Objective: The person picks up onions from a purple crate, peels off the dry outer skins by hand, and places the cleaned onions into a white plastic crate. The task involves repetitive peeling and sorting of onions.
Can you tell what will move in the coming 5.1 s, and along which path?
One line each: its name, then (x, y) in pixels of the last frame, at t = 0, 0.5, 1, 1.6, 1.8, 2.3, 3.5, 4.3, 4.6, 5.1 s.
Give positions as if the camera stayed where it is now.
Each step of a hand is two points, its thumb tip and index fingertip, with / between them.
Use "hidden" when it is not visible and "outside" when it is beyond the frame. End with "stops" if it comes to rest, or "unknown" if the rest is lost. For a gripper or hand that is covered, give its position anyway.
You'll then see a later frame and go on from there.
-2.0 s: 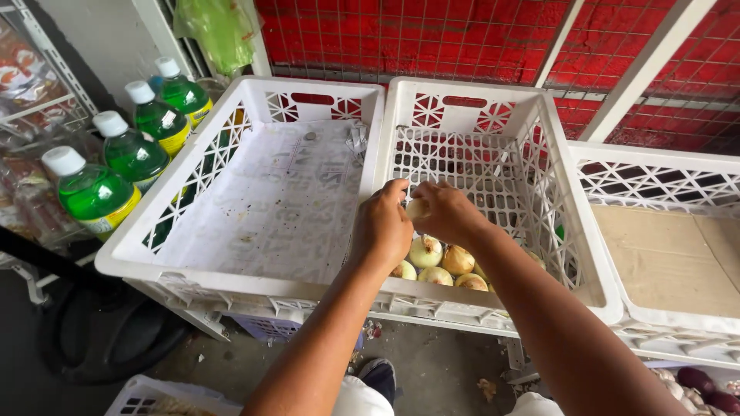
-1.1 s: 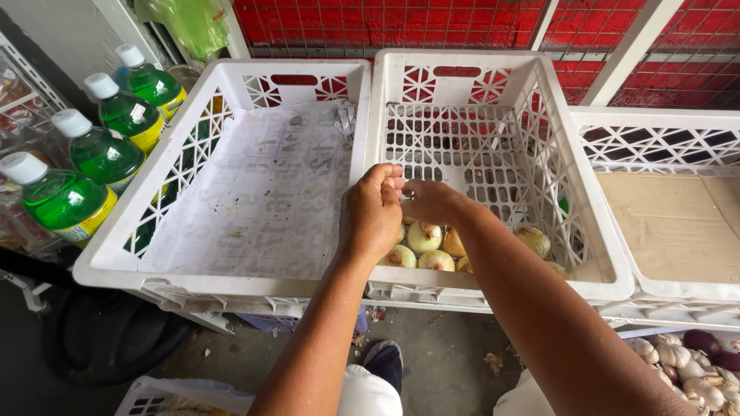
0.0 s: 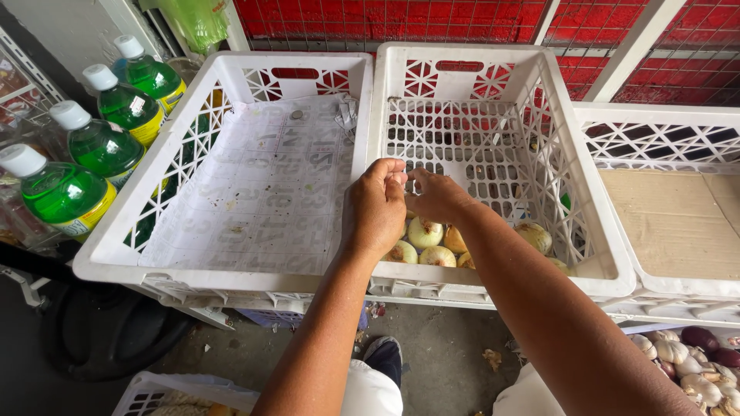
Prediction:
left hand: (393, 178)/(402, 165) (401, 181)/(404, 169) (421, 217)/(413, 204) (423, 251)/(415, 223) (395, 288)/(383, 257) outside outside outside outside outside
right hand: (402, 199)/(414, 177) (417, 189)/(422, 173) (532, 229)/(531, 216) (477, 251)/(479, 230) (405, 298)/(403, 269) outside outside outside outside outside

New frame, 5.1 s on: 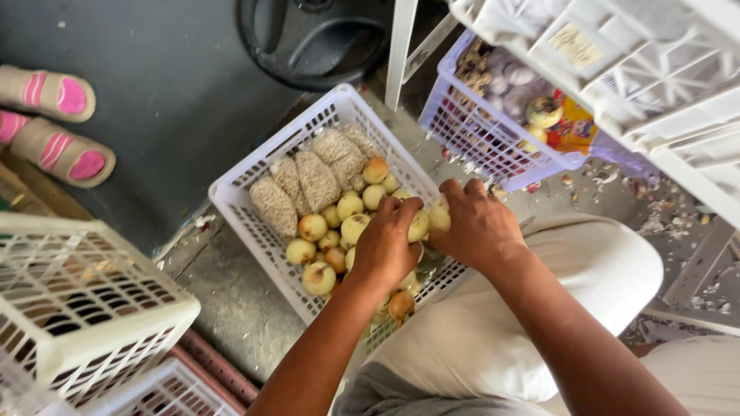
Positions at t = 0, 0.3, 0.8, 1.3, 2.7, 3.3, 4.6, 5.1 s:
pale yellow onion: (415, 225) (466, 205) (511, 208) (718, 266) hidden outside outside outside
pale yellow onion: (443, 215) (509, 197) (587, 216) outside outside outside outside outside
left hand: (414, 244)/(420, 203) (467, 228)/(480, 179) (523, 234)/(529, 170) (707, 294)/outside outside outside outside outside
right hand: (434, 240)/(449, 190) (493, 219)/(513, 162) (555, 236)/(609, 161) (727, 319)/outside outside outside outside outside

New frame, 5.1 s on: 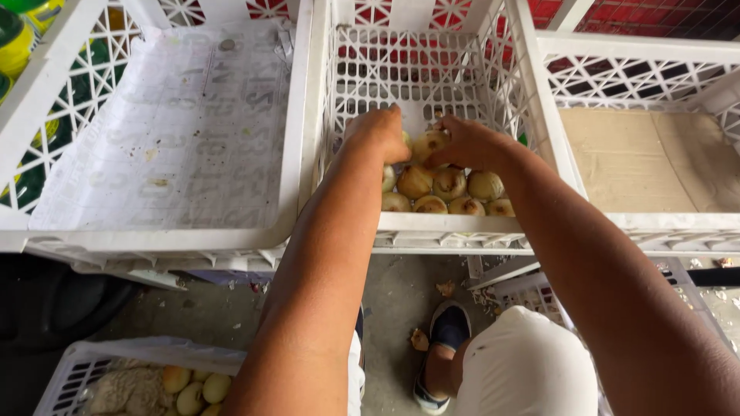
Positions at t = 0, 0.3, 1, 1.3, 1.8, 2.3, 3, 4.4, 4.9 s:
left hand: (401, 154)/(395, 118) (392, 147)/(399, 116) (396, 166)/(395, 129) (393, 158)/(400, 123) (396, 158)/(399, 125) (402, 164)/(396, 116) (410, 90)/(387, 92) (366, 317)/(346, 265) outside/(232, 413)
right hand: (427, 169)/(438, 131) (429, 169)/(440, 127) (433, 175)/(440, 125) (432, 172)/(437, 128) (428, 156)/(435, 131) (431, 167)/(442, 122) (430, 128)/(448, 96) (379, 334)/(356, 274) outside

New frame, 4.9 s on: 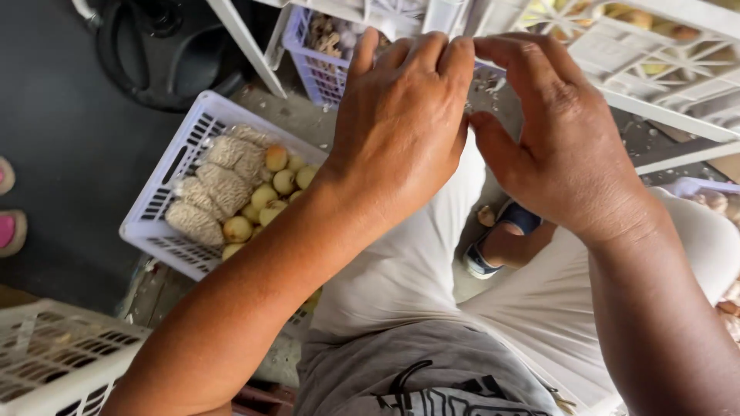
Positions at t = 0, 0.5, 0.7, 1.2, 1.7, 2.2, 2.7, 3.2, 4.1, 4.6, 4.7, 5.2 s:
pale yellow onion: hidden hidden hidden hidden hidden hidden hidden (249, 297) (252, 280) (391, 225) (427, 220) (668, 192)
pale yellow onion: hidden hidden hidden hidden hidden (251, 290) (258, 287) (265, 284) (305, 272) (475, 237) (508, 236) (732, 236)
left hand: (454, 107)/(463, 38) (338, 192)/(316, 146) (301, 206)/(281, 172) (225, 284)/(196, 257) (223, 303)/(190, 284) (236, 308)/(226, 292) (246, 305)/(236, 296) (265, 307)/(236, 285) (287, 305)/(238, 250) (411, 257)/(407, 180) (441, 255)/(441, 171) (638, 233)/(732, 124)
right hand: (482, 121)/(480, 41) (353, 197)/(318, 144) (317, 214)/(280, 170) (226, 285)/(195, 251) (222, 297)/(193, 277) (258, 293)/(239, 281) (263, 287)/(249, 283) (268, 302)/(263, 272) (302, 304)/(282, 261) (458, 284)/(447, 202) (482, 282)/(480, 195) (666, 278)/(704, 179)

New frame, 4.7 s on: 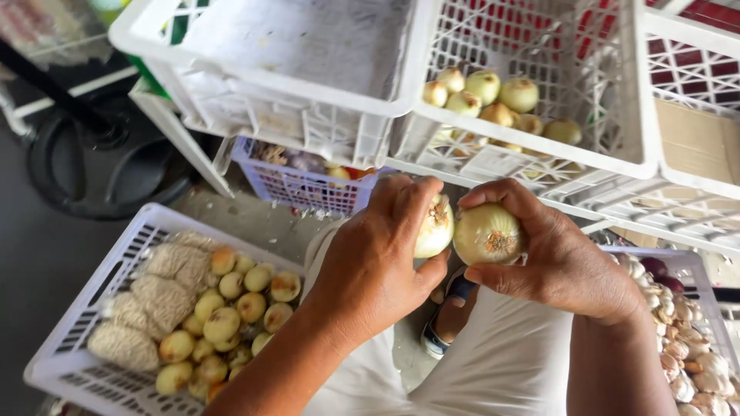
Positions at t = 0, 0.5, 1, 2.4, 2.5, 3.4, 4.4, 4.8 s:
pale yellow onion: (427, 225) (593, 187) (682, 73) hidden hidden (579, 104) stops
pale yellow onion: (489, 236) (642, 218) outside (641, 67) (637, 67) (606, 61) hidden hidden
left hand: (440, 255)/(435, 184) (581, 221)/(618, 138) (690, 126)/(710, 46) (599, 117)/(592, 84) (597, 123)/(583, 89) (539, 48)/(542, 43) outside outside
right hand: (475, 277)/(463, 206) (608, 255)/(615, 182) outside (632, 95)/(644, 40) (629, 96)/(640, 42) (595, 85)/(604, 38) (455, 64)/(467, 42) (487, 116)/(498, 97)

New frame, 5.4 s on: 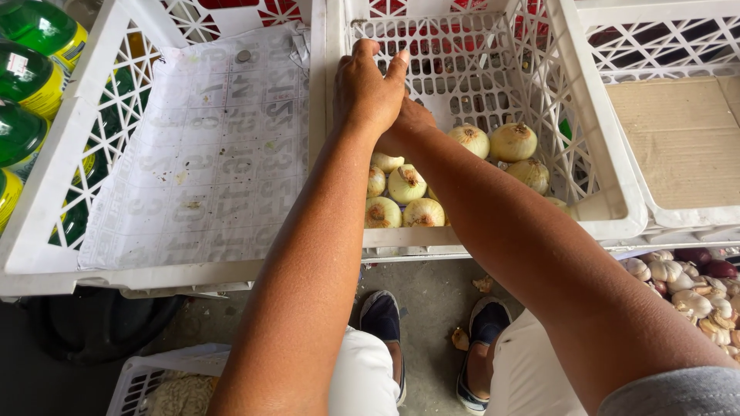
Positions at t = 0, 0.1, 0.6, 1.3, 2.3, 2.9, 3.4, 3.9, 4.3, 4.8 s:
left hand: (402, 55)/(372, 48) (402, 56)/(373, 49) (404, 54)/(373, 47) (406, 71)/(397, 69) outside outside outside outside outside outside
right hand: (365, 152)/(379, 122) (362, 148)/(376, 119) (358, 138)/(377, 112) (399, 139)/(415, 81) outside outside outside outside outside outside

